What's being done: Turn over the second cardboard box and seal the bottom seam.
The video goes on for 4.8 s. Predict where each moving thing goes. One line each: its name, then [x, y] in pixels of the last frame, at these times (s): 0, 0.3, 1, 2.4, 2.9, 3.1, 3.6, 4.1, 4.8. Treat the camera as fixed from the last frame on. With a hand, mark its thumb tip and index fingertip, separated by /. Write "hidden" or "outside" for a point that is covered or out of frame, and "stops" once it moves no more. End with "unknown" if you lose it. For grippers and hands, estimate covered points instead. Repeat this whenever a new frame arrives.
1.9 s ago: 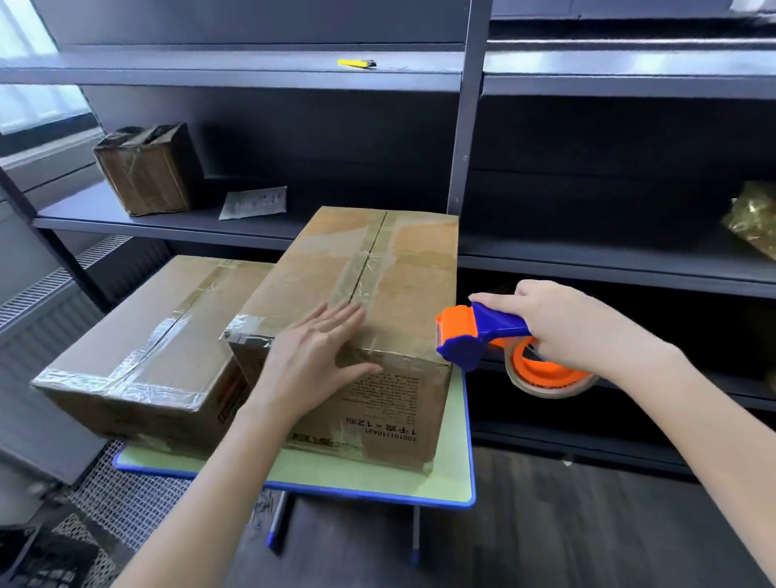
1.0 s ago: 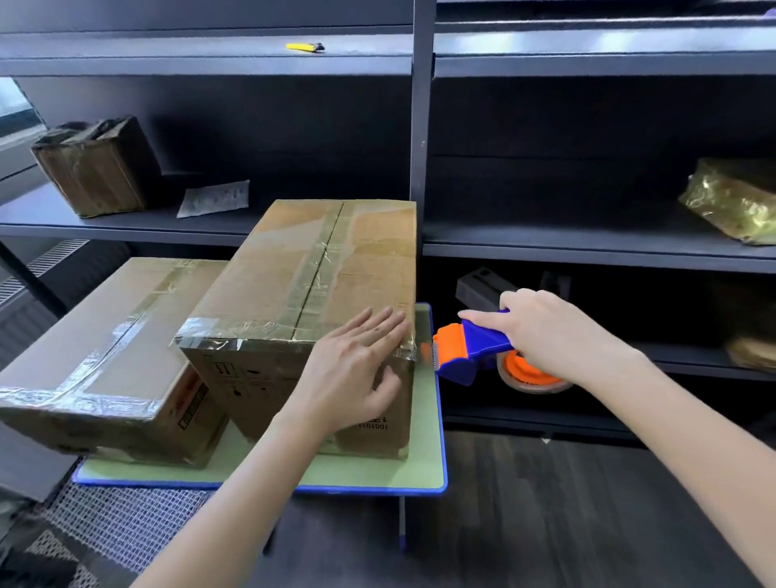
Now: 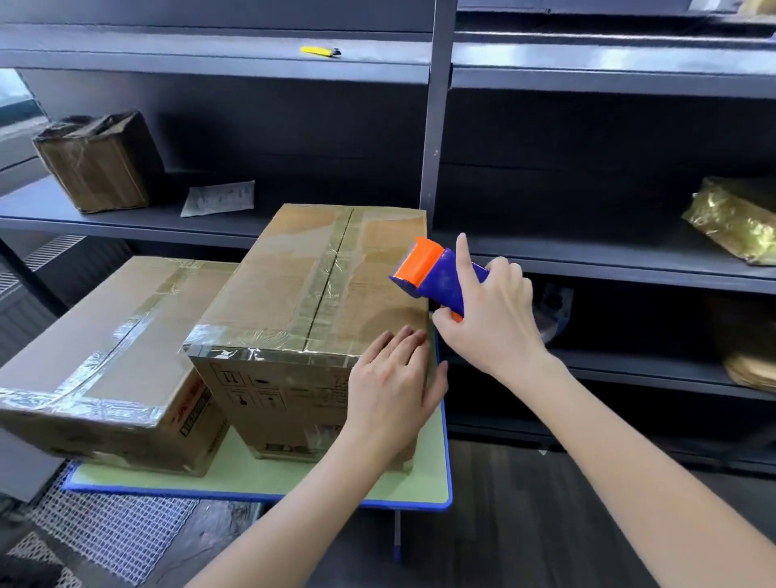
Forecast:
orange and blue tape dispenser: [451, 279] [376, 271] [350, 284] stops
left hand: [439, 357]/[426, 356] [329, 350]/[330, 346] [270, 359]/[285, 340] [200, 351]/[191, 371] [223, 344]/[236, 328] [275, 353]/[288, 331] [313, 353]/[320, 333] [346, 356]/[354, 334] [415, 357]/[416, 337]
right hand: [439, 300]/[465, 230] [377, 323]/[386, 238] [304, 318]/[298, 272] [199, 350]/[181, 320] [274, 348]/[258, 316] [297, 354]/[278, 321] [331, 363]/[318, 310] [391, 351]/[373, 326] [428, 364]/[410, 327]

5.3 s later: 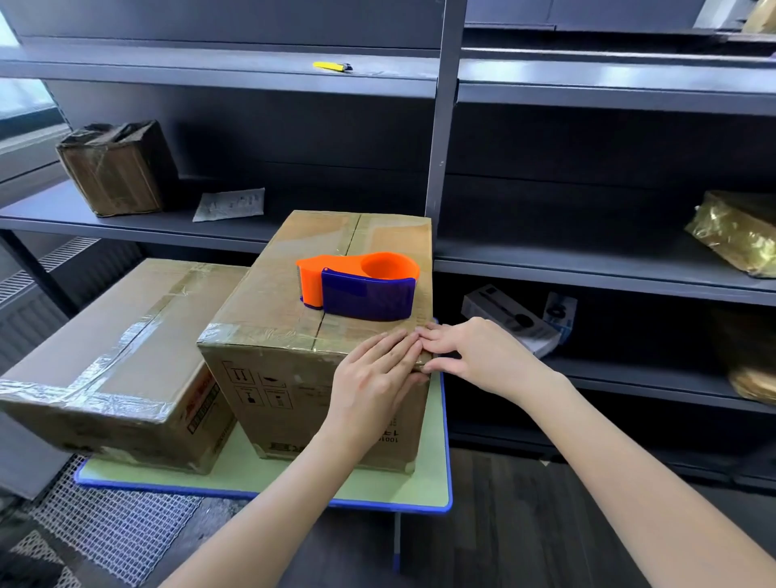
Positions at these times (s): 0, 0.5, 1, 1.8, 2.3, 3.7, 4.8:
tall cardboard box: [330, 335] [330, 335] [330, 335] [330, 335] [330, 335] [358, 340] [375, 344]
left hand: [424, 364]/[416, 340] [396, 362]/[402, 336] [236, 323]/[242, 307] [238, 303]/[261, 288] [249, 336]/[269, 317] [250, 269]/[245, 258] [235, 310]/[224, 319]
right hand: [418, 361]/[407, 331] [408, 349]/[401, 330] [276, 355]/[259, 324] [174, 358]/[236, 332] [236, 396]/[253, 358] [291, 378]/[326, 338] [333, 334]/[340, 305]

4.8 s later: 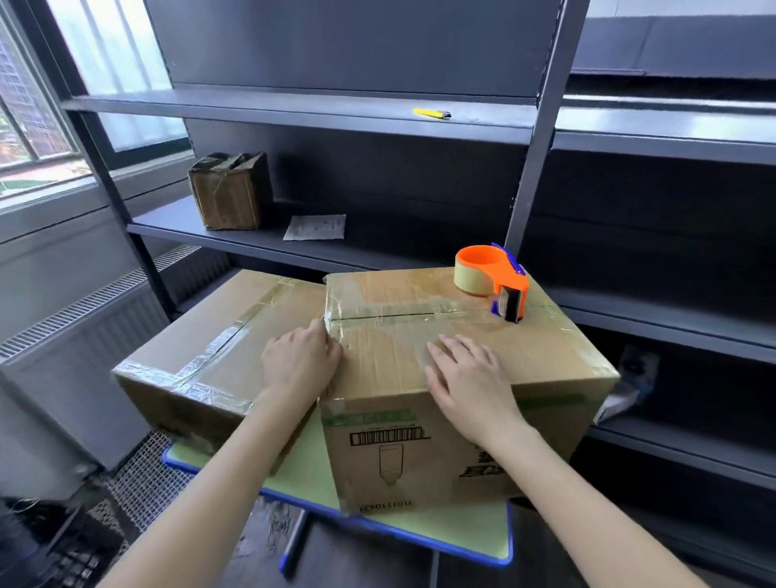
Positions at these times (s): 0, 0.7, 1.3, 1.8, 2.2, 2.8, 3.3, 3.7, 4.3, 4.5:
tall cardboard box: [451, 376] [454, 375] [423, 371] [430, 363] stops
orange and blue tape dispenser: [492, 280] [492, 280] [492, 280] [492, 280] [492, 280] [437, 233] [462, 264] [442, 296] [410, 324] [375, 339]
left hand: [331, 327]/[319, 334] [369, 286]/[368, 273] [351, 302]/[331, 299] [373, 325]/[341, 320] [414, 279]/[400, 248] [412, 245]/[415, 250] [441, 288]/[447, 290] [412, 309]/[423, 308] [375, 310]/[378, 321] [343, 326]/[338, 337]
right hand: [422, 360]/[426, 333] [313, 388]/[330, 369] [399, 400]/[374, 368] [469, 375]/[451, 373] [441, 344]/[450, 353] [449, 336]/[457, 350] [462, 307]/[480, 247] [472, 326]/[459, 254] [452, 343]/[424, 278] [424, 338]/[391, 283]

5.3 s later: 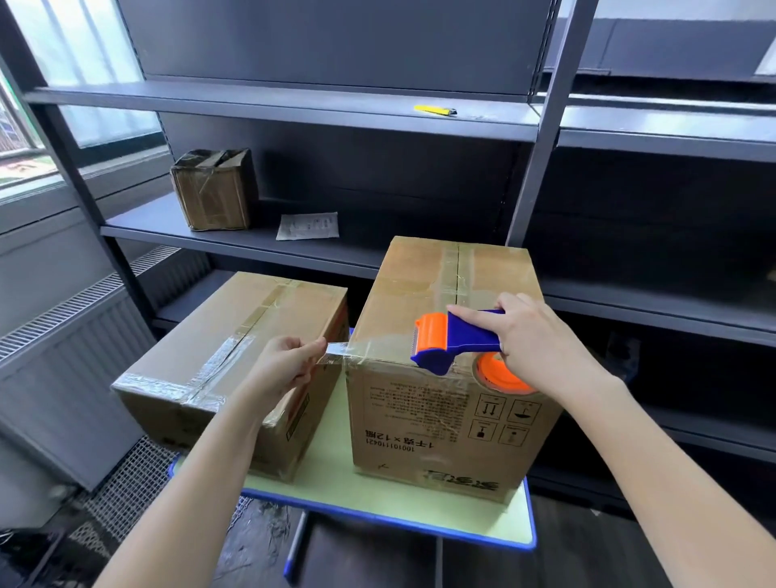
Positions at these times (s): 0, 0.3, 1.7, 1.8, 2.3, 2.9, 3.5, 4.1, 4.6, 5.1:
orange and blue tape dispenser: [470, 347] [469, 344] [492, 341] [494, 342] [491, 343] [495, 341] [475, 340] [593, 364] [615, 372] [595, 365]
left hand: [327, 340]/[310, 355] [335, 342]/[320, 361] [337, 347]/[342, 361] [342, 341]/[346, 356] [352, 350]/[344, 368] [320, 349]/[331, 344] [389, 367]/[376, 347] [380, 369]/[373, 338] [498, 392]/[477, 351] [494, 378]/[477, 352]
right hand: [488, 319]/[449, 277] [498, 323]/[456, 280] [490, 324]/[455, 277] [490, 323]/[456, 276] [487, 324]/[452, 277] [490, 327]/[456, 278] [469, 312]/[430, 276] [569, 328]/[516, 295] [573, 340]/[527, 300] [544, 325]/[501, 294]

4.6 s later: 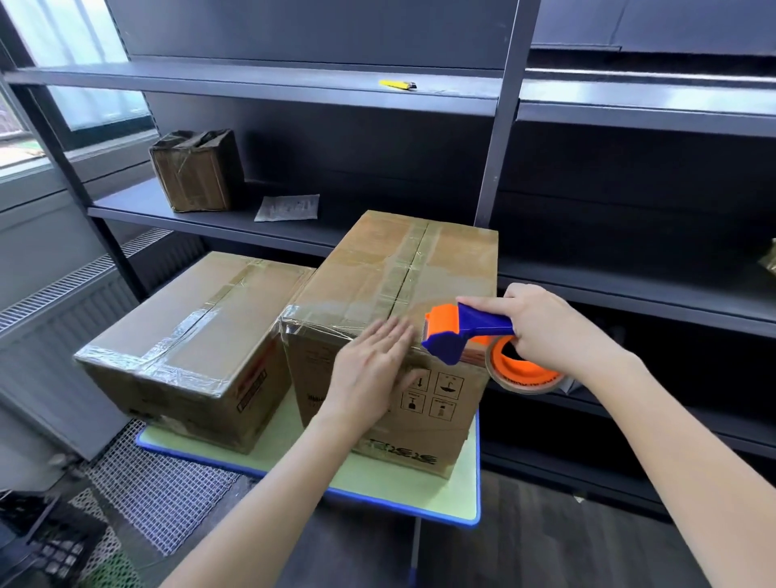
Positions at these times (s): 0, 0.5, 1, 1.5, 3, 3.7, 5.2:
orange and blue tape dispenser: [487, 339] [459, 334] [577, 355] [543, 380] [518, 299] [409, 276] [419, 280]
left hand: [426, 368]/[410, 327] [419, 353]/[410, 328] [403, 349]/[395, 323] [456, 370]/[459, 336] [447, 347]/[445, 345] [330, 335]/[338, 318] [262, 315]/[254, 329]
right hand: [499, 316]/[453, 275] [471, 301]/[426, 269] [591, 342]/[544, 289] [557, 345]/[505, 317] [515, 315]/[537, 274] [403, 294]/[409, 257] [273, 314]/[263, 290]

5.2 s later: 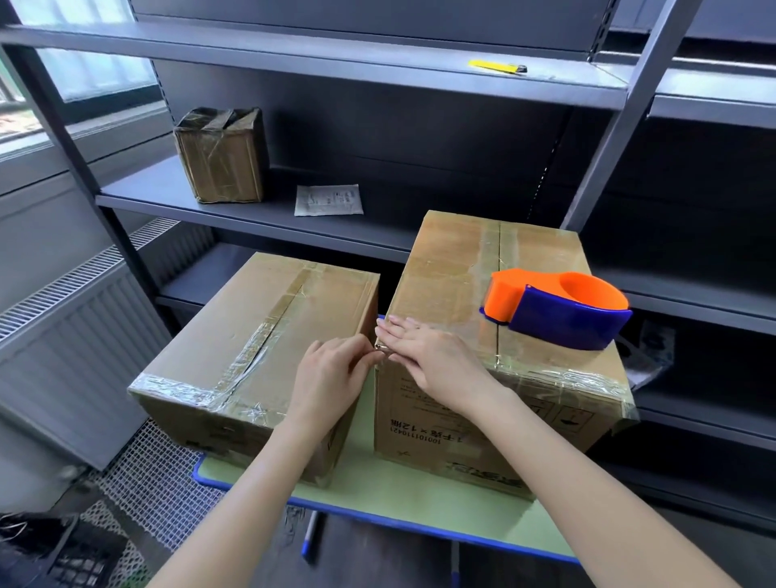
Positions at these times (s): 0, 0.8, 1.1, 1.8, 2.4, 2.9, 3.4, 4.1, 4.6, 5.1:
left hand: [379, 349]/[364, 363] [385, 360]/[378, 361] [379, 355]/[377, 368] [391, 351]/[370, 348] [415, 364]/[410, 327] [464, 367]/[456, 336] [533, 377]/[525, 349] [627, 389]/[619, 363] [628, 397]/[616, 368] [636, 399]/[614, 370]
right hand: [391, 348]/[372, 317] [401, 351]/[375, 319] [399, 351]/[375, 320] [398, 351]/[374, 316] [451, 363]/[433, 322] [498, 369]/[482, 318] [544, 379]/[524, 331] [643, 391]/[611, 356] [627, 397]/[604, 353] [619, 392]/[596, 352]

